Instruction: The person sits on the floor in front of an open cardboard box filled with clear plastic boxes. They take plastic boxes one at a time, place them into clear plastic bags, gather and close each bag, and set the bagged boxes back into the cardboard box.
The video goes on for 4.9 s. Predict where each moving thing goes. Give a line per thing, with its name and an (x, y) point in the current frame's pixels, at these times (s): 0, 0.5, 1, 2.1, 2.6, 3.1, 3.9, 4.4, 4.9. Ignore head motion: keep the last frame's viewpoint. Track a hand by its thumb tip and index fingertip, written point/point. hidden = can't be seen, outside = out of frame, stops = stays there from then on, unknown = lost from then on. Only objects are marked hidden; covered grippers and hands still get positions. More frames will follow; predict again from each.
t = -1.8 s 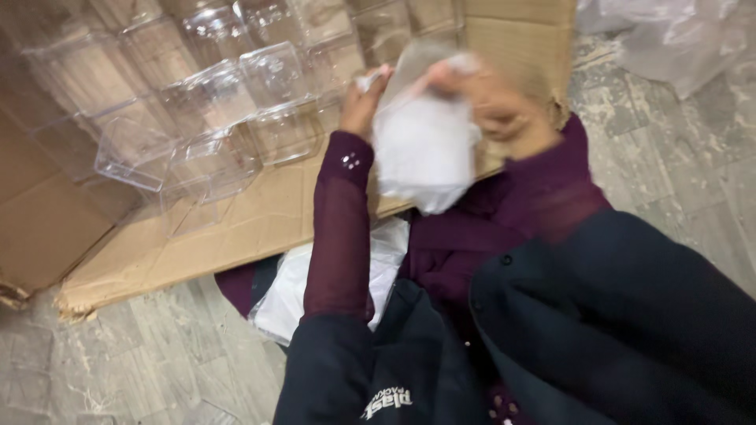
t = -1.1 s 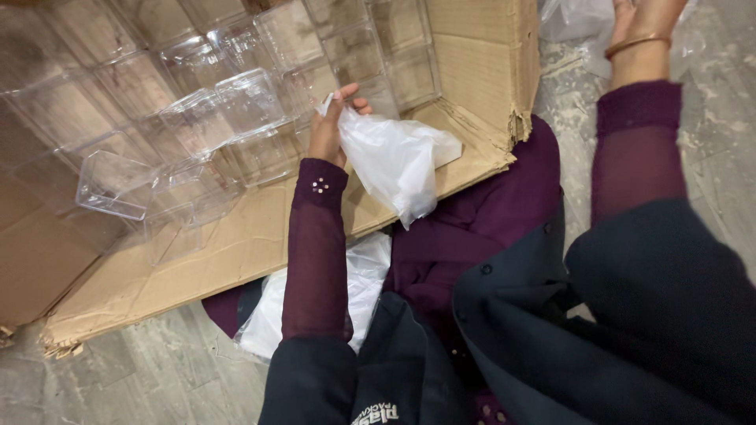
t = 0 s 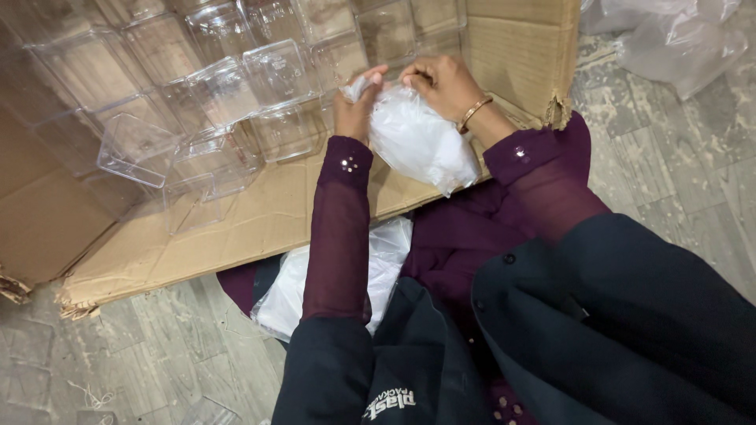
bunch of thin plastic bags: (419, 139) (400, 166) (396, 145) (383, 163) (301, 235) (306, 215) (309, 224) (350, 199) (362, 160)
translucent plastic bag: hidden (412, 108) (418, 68) (459, 141) (603, 100) (579, 66) stops
left hand: (382, 76)/(384, 67) (347, 79)/(357, 79) (357, 93)/(361, 68) (364, 96)/(371, 89) (299, 129)/(293, 143) (286, 110)/(316, 106) (287, 152)/(296, 146) (301, 127)/(293, 116) (314, 105)/(312, 91)
right hand: (404, 79)/(401, 74) (426, 38)/(415, 57) (382, 43)/(390, 29) (475, 89)/(458, 68) (653, 73)/(656, 81) (421, 59)/(439, 11) (313, 133)/(310, 131) (333, 87)/(325, 90) (356, 85)/(340, 78)

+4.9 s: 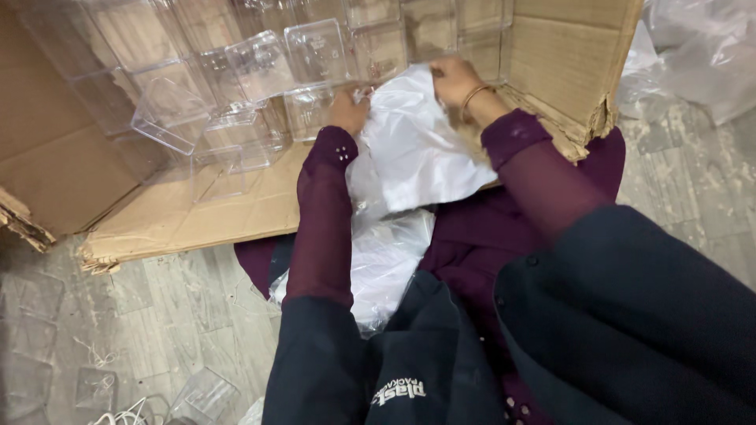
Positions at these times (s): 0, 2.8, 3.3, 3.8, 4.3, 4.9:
bunch of thin plastic bags: (413, 148) (277, 213) (272, 219) (297, 206) (353, 198) (353, 206)
clear plastic box: hidden hidden hidden (384, 104) (362, 125) (368, 132)
left hand: (373, 88)/(372, 74) (241, 163)/(237, 155) (251, 157)/(236, 139) (281, 133)/(272, 125) (331, 125)/(352, 132) (339, 126)/(353, 133)

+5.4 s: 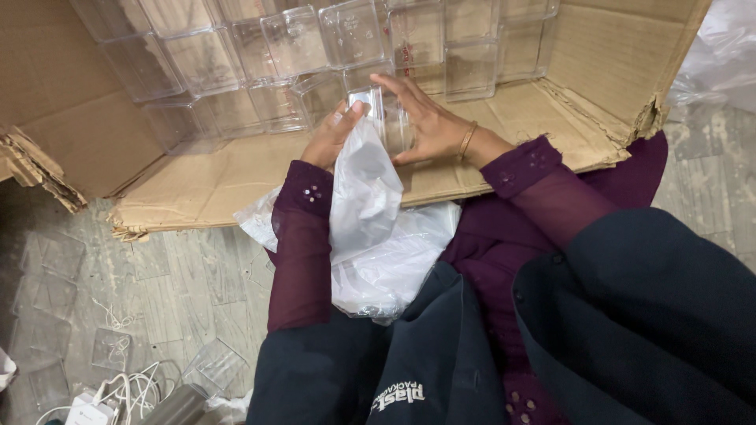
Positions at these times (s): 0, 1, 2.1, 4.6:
bunch of thin plastic bags: (360, 191) (323, 190) (242, 192) (270, 189)
clear plastic box: (380, 116) (414, 87) hidden hidden
left hand: (354, 106)/(367, 106) (315, 132)/(292, 121) (195, 127)/(145, 113) (215, 110)/(208, 107)
right hand: (394, 163)/(376, 75) (412, 118)/(386, 50) (310, 69)/(300, 31) (224, 32)/outside

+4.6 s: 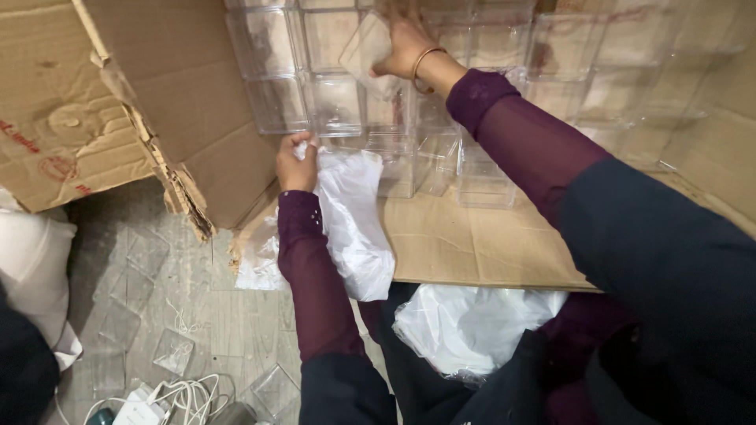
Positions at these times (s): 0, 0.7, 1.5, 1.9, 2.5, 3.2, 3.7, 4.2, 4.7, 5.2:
bunch of thin plastic bags: (348, 218) (425, 227) (430, 232) (420, 230) (423, 236) (426, 236) (312, 231) (334, 197) (335, 200) (364, 234)
clear plastic box: (372, 53) (493, 101) (445, 156) (441, 157) (454, 171) (454, 174) (508, 173) (543, 185) stops
clear plastic box: hidden hidden hidden hidden hidden hidden hidden hidden outside (447, 31)
left hand: (314, 136)/(307, 132) (407, 142)/(408, 121) (417, 134)/(407, 114) (389, 129)/(426, 136) (417, 143)/(428, 137) (430, 144)/(448, 139) (309, 149)/(297, 155) (286, 92)/(289, 115) (296, 99)/(281, 96) (380, 178)/(367, 152)
right hand: (354, 74)/outside (538, 98)/(532, 76) (463, 143)/(453, 142) (457, 198)/(466, 123) (465, 221)/(465, 123) (461, 221)/(457, 128) (489, 217)/(486, 139) outside outside (472, 52)/outside

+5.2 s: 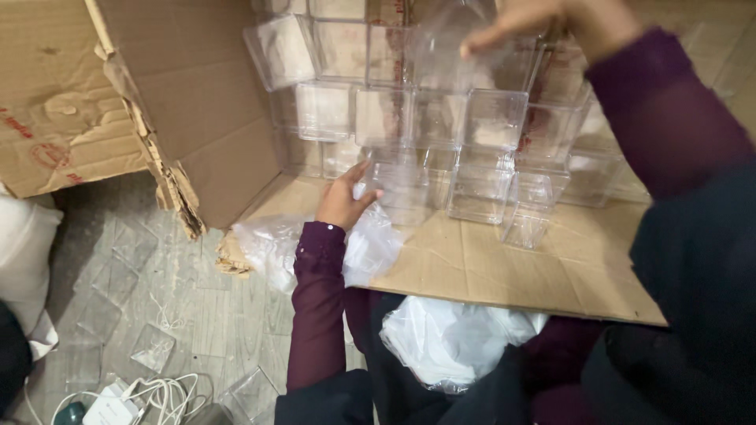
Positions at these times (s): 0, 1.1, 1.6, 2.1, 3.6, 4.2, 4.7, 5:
bunch of thin plastic bags: (354, 246) (332, 168) (314, 184) (347, 204) (383, 250) (385, 250) (387, 239) (412, 315)
clear plastic box: (449, 53) (477, 230) stops
clear plastic box: (281, 52) (296, 51) (281, 99) (339, 156) (406, 203) stops
clear plastic box: hidden outside (368, 43) (464, 103) hidden hidden hidden hidden
clear plastic box: hidden hidden hidden hidden (558, 75) (561, 79) (557, 88) (623, 183)
left hand: (374, 190)/(363, 163) (303, 63)/(254, 36) (275, 123)/(241, 107) (344, 155)/(313, 105) (375, 216)/(375, 201) (362, 202)/(359, 182) (350, 190)/(350, 173) (387, 261)/(410, 242)
right hand: (473, 74)/(475, 19) outside unknown

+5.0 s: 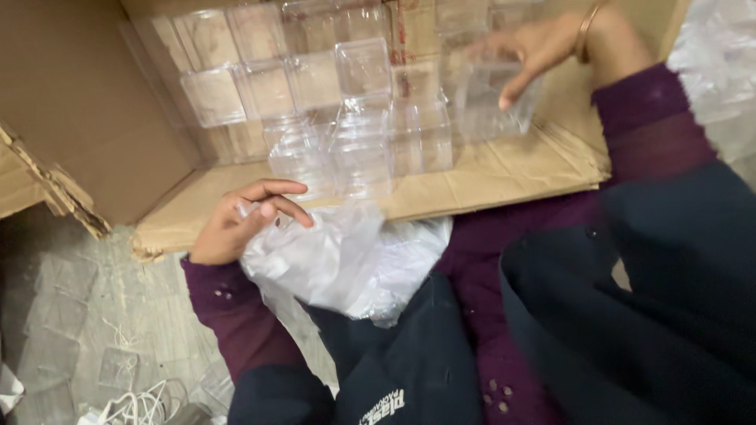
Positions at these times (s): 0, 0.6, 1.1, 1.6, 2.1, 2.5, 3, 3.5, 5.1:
bunch of thin plastic bags: (317, 254) (428, 220) (426, 225) (431, 233) (441, 211) (449, 223) (454, 253) (457, 270) (475, 256)
clear plastic box: (496, 100) hidden hidden (475, 112) hidden hidden hidden hidden hidden
translucent plastic bag: hidden hidden hidden (448, 181) (467, 127) (504, 119) (524, 144) (501, 199) (728, 98)
left hand: (276, 209)/(301, 191) (410, 118)/(403, 116) (418, 141)/(410, 141) (423, 147)/(425, 159) (433, 113)/(433, 93) (445, 131)/(455, 125) (462, 163)/(471, 151) (468, 168)/(466, 157) (475, 187)/(479, 182)
right hand: (506, 109)/(472, 52) (428, 150)/(415, 125) (444, 150)/(445, 148) (460, 141)/(455, 148) (512, 93)/(500, 82) (543, 126)/(533, 122) (534, 150)/(532, 130) (548, 170)/(526, 166) (738, 91)/outside

